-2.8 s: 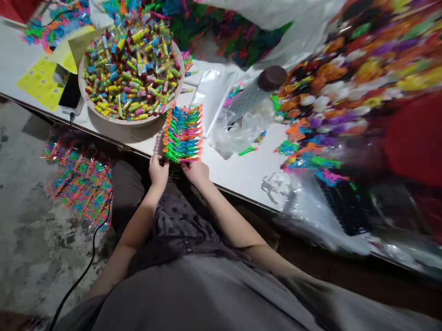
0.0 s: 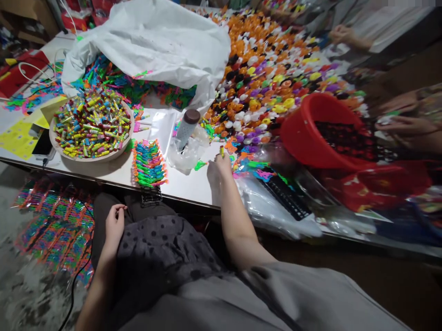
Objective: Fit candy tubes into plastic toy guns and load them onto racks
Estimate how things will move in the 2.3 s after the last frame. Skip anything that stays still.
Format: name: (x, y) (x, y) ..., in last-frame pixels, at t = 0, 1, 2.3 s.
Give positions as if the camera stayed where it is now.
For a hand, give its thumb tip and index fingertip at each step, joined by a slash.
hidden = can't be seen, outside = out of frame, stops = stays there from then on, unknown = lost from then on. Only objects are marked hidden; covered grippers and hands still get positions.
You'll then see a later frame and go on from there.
green toy gun: (201, 165) (196, 174) (139, 226)
yellow candy tube: (222, 152) (206, 172) (165, 206)
left hand: (122, 209)/(124, 207) (122, 218)/(125, 216) (134, 221)/(134, 221)
right hand: (217, 156)/(215, 155) (204, 178)/(205, 179) (160, 215)/(162, 214)

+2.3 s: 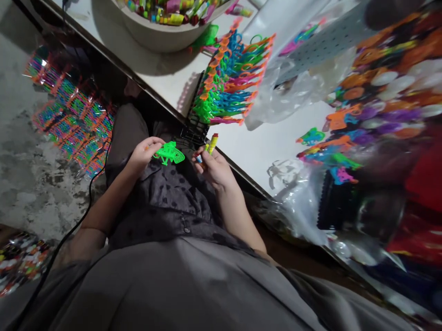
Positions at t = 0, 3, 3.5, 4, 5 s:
green toy gun: (169, 154) hidden hidden (150, 110) (91, 88)
blue candy tube: (200, 159) hidden hidden (161, 134) (104, 106)
yellow candy tube: (212, 143) (252, 154) (240, 182) (234, 176) hidden
green candy tube: hidden hidden (251, 170) (245, 162) hidden
right hand: (202, 151)/(199, 152) (228, 163)/(228, 155) (238, 200)/(236, 154) (241, 188)/(235, 154) outside

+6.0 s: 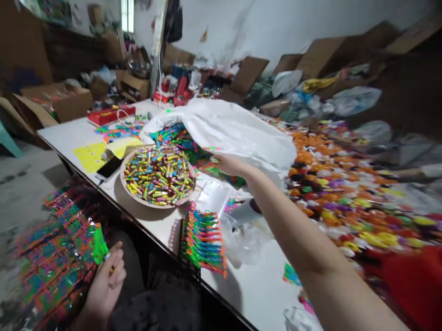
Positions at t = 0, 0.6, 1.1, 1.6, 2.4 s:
green toy gun: (99, 245) (143, 287) (132, 280) outside (129, 281)
blue candy tube: (110, 267) (154, 313) (144, 301) (141, 305) (138, 311)
yellow candy tube: hidden (221, 305) (217, 306) (192, 302) (182, 301)
green candy tube: hidden (210, 294) (194, 308) (180, 294) (168, 293)
orange toy gun: hidden (174, 311) (160, 291) (170, 318) (154, 303)
left hand: (120, 250)/(121, 244) (180, 314)/(173, 298) (171, 300)/(162, 293) (165, 322)/(167, 312) (161, 308)/(159, 285)
right hand: (208, 166)/(208, 166) (193, 300)/(200, 303) (198, 296)/(189, 292) (183, 304)/(175, 293) (167, 300)/(164, 292)

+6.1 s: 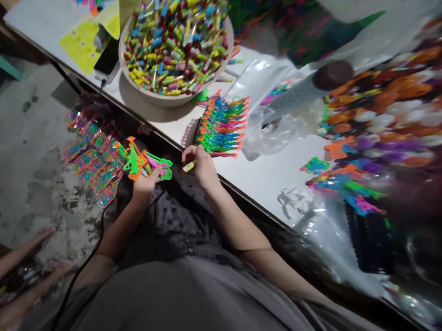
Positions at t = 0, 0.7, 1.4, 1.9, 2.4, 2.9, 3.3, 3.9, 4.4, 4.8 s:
green toy gun: (131, 160) (135, 161) (145, 156) (150, 146) (188, 117) stops
blue candy tube: hidden hidden hidden (146, 152) hidden hidden hidden (187, 134) stops
yellow candy tube: (189, 166) (186, 168) (178, 174) hidden hidden hidden hidden hidden hidden hidden
green candy tube: (146, 169) (149, 173) hidden hidden hidden (156, 133) hidden hidden hidden hidden
orange toy gun: (139, 161) (142, 166) (152, 161) (158, 147) (183, 114) (163, 122) (173, 142) (188, 150) (198, 152) (198, 153)
pink and green toy gun: (160, 167) (161, 168) (166, 170) (202, 178) (220, 184) (232, 173) (227, 164) (229, 160) stops
left hand: (162, 165)/(158, 163) (165, 166)/(160, 165) (168, 167)/(165, 166) (149, 157)/(150, 151) (182, 128)/(173, 112) (158, 134)/(157, 133) (172, 153)/(167, 151) (189, 154)/(187, 153) (193, 156)/(189, 153) (195, 155)/(190, 154)
right hand: (193, 144)/(182, 162) (178, 169)/(180, 164) (174, 177)/(175, 172) (200, 183)/(204, 178) (211, 179)/(220, 177) (218, 166)/(224, 165) (212, 159)/(220, 162) (214, 158)/(222, 160) (210, 158)/(215, 156) (212, 159)/(215, 156)

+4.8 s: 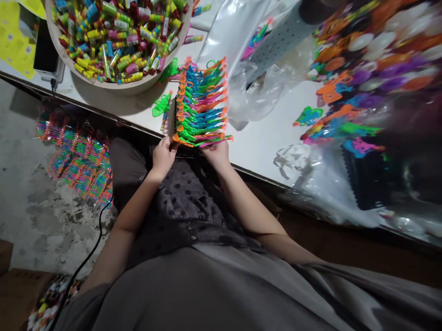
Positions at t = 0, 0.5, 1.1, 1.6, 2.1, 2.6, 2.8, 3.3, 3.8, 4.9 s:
green toy gun: (162, 105) (162, 105) (162, 105) (162, 105) (162, 105) (162, 105) (162, 105) (162, 105) (160, 108) (144, 156)
blue candy tube: (164, 123) (164, 123) (164, 123) (164, 123) (164, 123) (164, 123) hidden hidden hidden (141, 172)
left hand: (180, 144)/(174, 144) (180, 143)/(175, 138) (182, 143)/(179, 140) (184, 142)/(180, 141) (184, 146)/(182, 142) (183, 144)/(181, 140) (184, 141)/(181, 137) (186, 143)/(181, 137) (166, 129)/(165, 121) (137, 166)/(138, 164)
right hand: (198, 143)/(201, 139) (197, 142)/(201, 139) (197, 143)/(199, 143) (198, 144)/(199, 137) (199, 145)/(201, 131) (199, 142)/(198, 132) (202, 138)/(198, 130) (201, 142)/(199, 137) (247, 82)/(240, 83) outside/(241, 7)

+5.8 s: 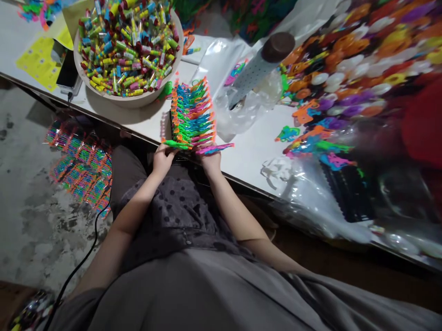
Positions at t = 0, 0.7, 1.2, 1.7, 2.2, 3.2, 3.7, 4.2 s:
black rack of toy guns: (192, 117) (192, 117) (192, 118) (192, 119) (190, 122) (186, 124) (166, 145) (167, 140)
pink and blue toy gun: (213, 148) (206, 149) (203, 149) (206, 151) (210, 148) (205, 150) hidden hidden
green toy gun with pink part: (166, 89) (166, 89) (166, 89) (166, 89) (166, 89) (166, 89) (172, 94) (165, 100)
left hand: (176, 150)/(173, 149) (174, 152)/(172, 151) (178, 152)/(175, 151) (178, 152)/(174, 153) (178, 155)/(176, 155) (174, 155)/(171, 151) (150, 169)/(147, 165) (150, 166)/(149, 161)
right hand: (195, 148)/(201, 148) (195, 149)/(197, 147) (195, 148)/(194, 143) (195, 153)/(196, 144) (197, 153)/(196, 145) (190, 157)/(188, 151) (184, 99)/(183, 85) (176, 91)/(173, 93)

